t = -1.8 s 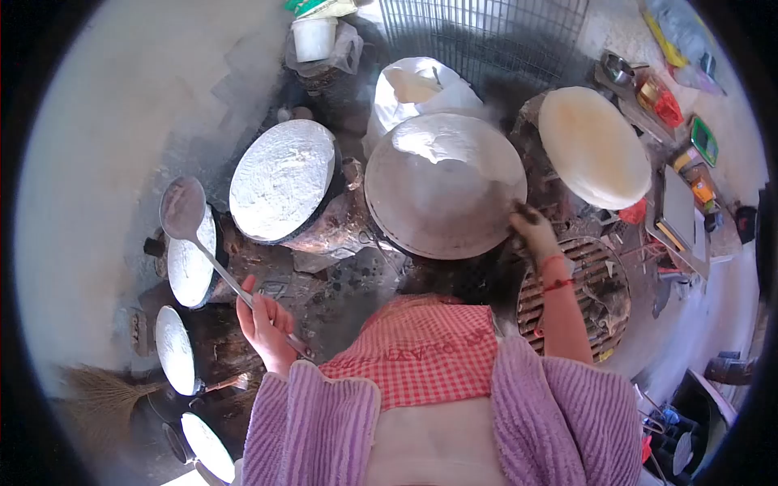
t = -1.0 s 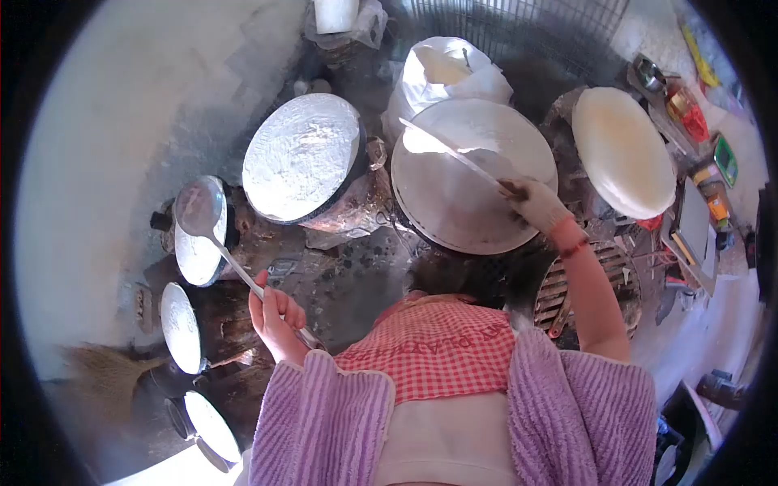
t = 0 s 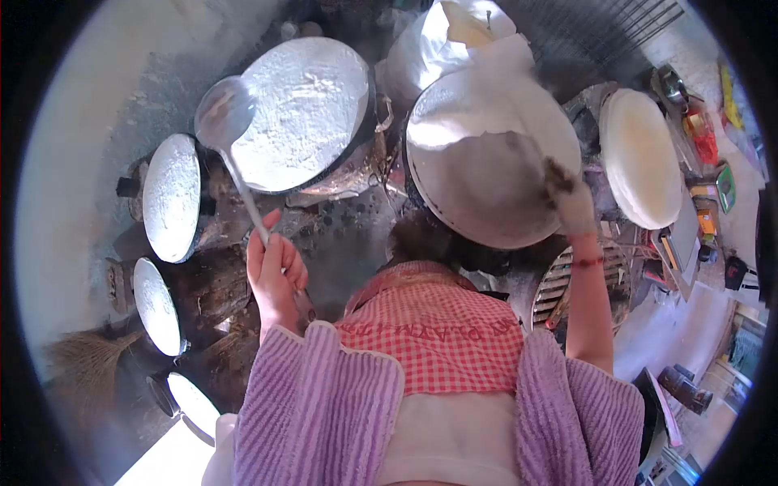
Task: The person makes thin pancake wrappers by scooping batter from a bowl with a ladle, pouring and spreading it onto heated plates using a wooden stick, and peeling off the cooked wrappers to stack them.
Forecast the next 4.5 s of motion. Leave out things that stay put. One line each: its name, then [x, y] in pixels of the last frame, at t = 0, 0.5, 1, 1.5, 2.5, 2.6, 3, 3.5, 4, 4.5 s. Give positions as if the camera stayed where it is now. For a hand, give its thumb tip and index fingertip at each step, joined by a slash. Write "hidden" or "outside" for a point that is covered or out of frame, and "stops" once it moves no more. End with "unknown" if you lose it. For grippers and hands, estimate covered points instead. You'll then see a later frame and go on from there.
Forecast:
long metal ladle: [246, 194] [381, 190] [391, 266] [276, 258] [231, 300] [238, 304] [311, 323] [303, 327] [224, 328] [232, 337]
flat wooden spreading stick: [530, 136] [547, 167] [492, 252] [431, 202] [496, 273] [532, 258] [566, 190] [561, 221] [514, 228] [508, 230]
left hand: [274, 230]/[276, 212] [368, 250]/[360, 216] [369, 321]/[368, 290] [290, 305]/[301, 283] [245, 322]/[258, 307] [252, 324]/[265, 311] [330, 347]/[341, 326] [322, 347]/[331, 326] [248, 347]/[252, 329] [258, 355]/[260, 338]
right hand: [548, 183]/[548, 164] [562, 218]/[563, 201] [514, 311]/[516, 294] [422, 241]/[423, 230] [487, 317]/[491, 317] [520, 302]/[520, 305] [569, 218]/[572, 220] [554, 256]/[561, 238] [509, 269]/[517, 250] [508, 284]/[515, 263]

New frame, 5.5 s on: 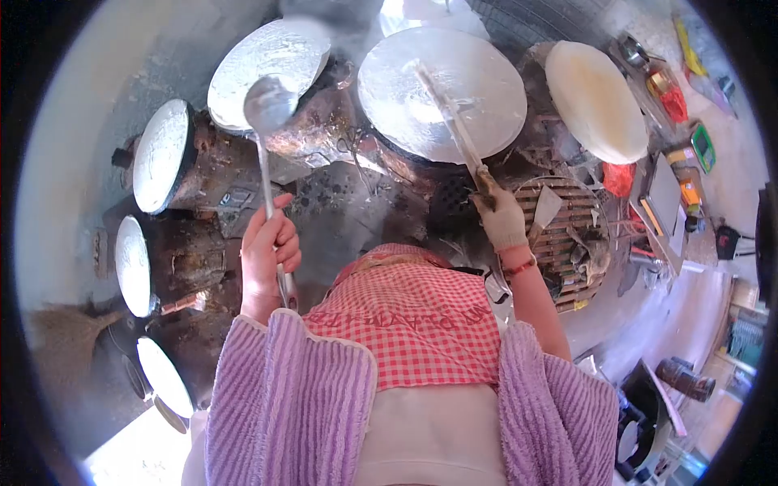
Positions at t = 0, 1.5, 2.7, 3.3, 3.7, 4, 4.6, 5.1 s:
long metal ladle: [265, 176] [320, 136] [214, 302] [207, 327] [193, 356] [165, 361] [139, 360] [190, 457]
flat wooden spreading stick: [452, 125] [478, 112] [437, 177] [351, 165] [340, 118] [323, 90] [197, 167] [128, 299]
left hand: [276, 211]/[287, 198] [300, 164]/[334, 149] [216, 333]/[226, 311] [214, 361]/[220, 335] [208, 389]/[207, 364] [180, 391]/[178, 370] [152, 382]/[149, 364] [197, 464]/[186, 451]
right hand: [479, 200]/[487, 181] [484, 146]/[486, 136] [433, 234]/[447, 212] [384, 221]/[383, 213] [339, 94]/[325, 113] [319, 77]/[314, 90] [220, 182]/[215, 201] [148, 315]/[147, 305]

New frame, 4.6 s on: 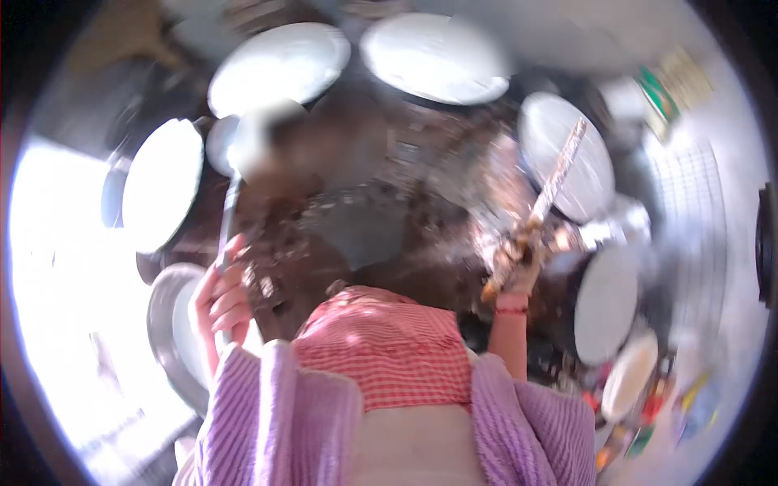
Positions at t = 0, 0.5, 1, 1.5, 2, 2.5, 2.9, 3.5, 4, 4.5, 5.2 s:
long metal ladle: [229, 209] [132, 345] [144, 330] [134, 335] [134, 318] [144, 342] [143, 358] [141, 348] [150, 354] [144, 353] [125, 351]
flat wooden spreading stick: [547, 197] [287, 111] [193, 144] [184, 156] [182, 188] [181, 197] [184, 194] [156, 191] [184, 210] [185, 127] [168, 117]
left hand: [216, 260]/[244, 235] [137, 362]/[133, 334] [159, 353]/[156, 327] [145, 352]/[142, 332] [142, 336]/[141, 314] [156, 359]/[152, 337] [153, 374]/[149, 352] [151, 364]/[147, 343] [160, 368]/[154, 347] [155, 372]/[151, 349] [135, 370]/[132, 348]
right hand: [546, 235]/[521, 231] [293, 166]/[295, 148] [224, 160]/[219, 147] [208, 169]/[202, 159] [206, 175]/[209, 183] [200, 187]/[201, 199] [206, 186]/[208, 194] [183, 192]/[177, 184] [218, 205]/[209, 199] [214, 143]/[210, 144] [178, 164]/[179, 159]

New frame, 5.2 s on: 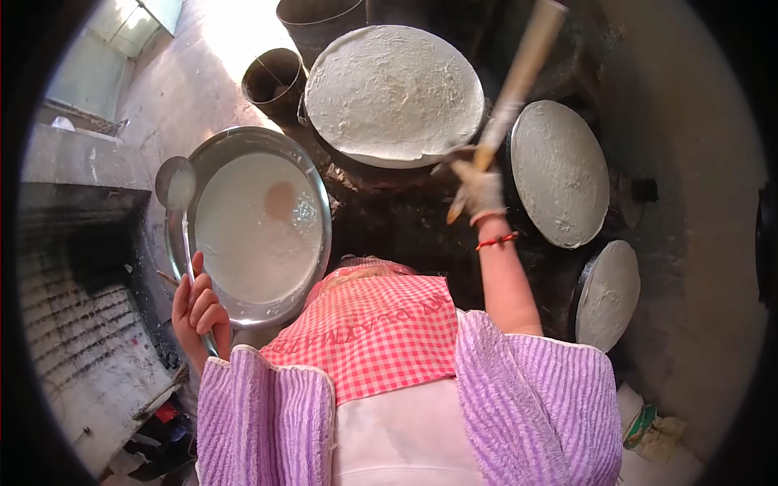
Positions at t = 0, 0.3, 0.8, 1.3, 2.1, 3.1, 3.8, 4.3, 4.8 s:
long metal ladle: [186, 243] [207, 259] [202, 285] [177, 293] [166, 269] [500, 467] outside outside [477, 484]
flat wooden spreading stick: [506, 109] [536, 107] [497, 59] [496, 21] [558, 13] outside outside outside [465, 481]
thin round pancake wrapper: [394, 95] [394, 95] [394, 93] [391, 91] [371, 76] outside outside stops
left hand: [182, 279]/[200, 252] [202, 292]/[220, 266] [205, 317]/[217, 290] [183, 323]/[190, 299] [173, 299]/[182, 280] [488, 467]/[488, 472] outside outside [482, 482]/[475, 485]
right hand: [454, 156]/[457, 148] [501, 110]/[509, 102] [473, 83]/[482, 67] [470, 56]/[476, 41] [506, 44]/[519, 30] outside outside outside outside/[343, 485]

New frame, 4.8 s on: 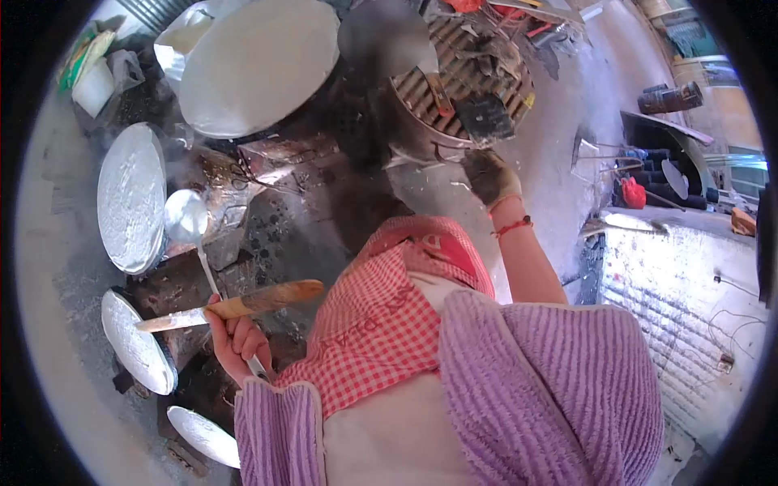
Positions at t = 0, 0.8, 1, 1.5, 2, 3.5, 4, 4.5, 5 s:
long metal ladle: [208, 272] [203, 287] [203, 320] outside outside outside [303, 480] [247, 432] outside
flat wooden spreading stick: [231, 307] [231, 314] [234, 331] outside [474, 484] outside [333, 485] [285, 462] outside
dark square wiping cloth: [484, 118] [484, 109] [438, 92] [244, 63] [302, 465] [275, 445] [406, 191] [479, 108] hidden
left hand: [203, 316]/[212, 295] [205, 331]/[205, 308] [215, 352]/[212, 332] outside outside outside outside [262, 464]/[257, 458] outside
right hand: [489, 152]/[479, 147] [508, 105]/[493, 104] [489, 95]/[487, 96] [249, 139]/[243, 135] [297, 476]/[292, 472] [281, 448]/[272, 444] [400, 153]/[382, 152] [502, 115]/[487, 113] [310, 291]/[309, 282]

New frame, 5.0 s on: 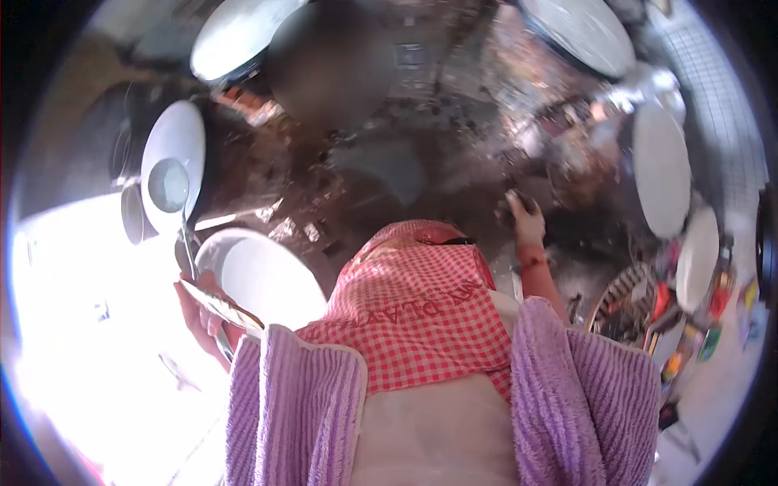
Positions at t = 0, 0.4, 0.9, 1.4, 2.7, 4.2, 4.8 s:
long metal ladle: [187, 249] [176, 330] [209, 349] [210, 359] [254, 325] [174, 348] [124, 164]
flat wooden spreading stick: [216, 304] [195, 356] [217, 369] [221, 370] [218, 309] [206, 249] [165, 103]
left hand: [180, 286]/[185, 273] [181, 362]/[177, 345] [213, 377]/[203, 360] [218, 385]/[205, 366] [266, 329]/[274, 329] [182, 363]/[168, 344] [124, 168]/[134, 154]
right hand: [511, 196]/[511, 192] [301, 159]/[312, 153] [277, 178]/[288, 170] [281, 175]/[290, 172] [212, 295]/[218, 287] [204, 195]/[219, 203] [198, 103]/[196, 97]

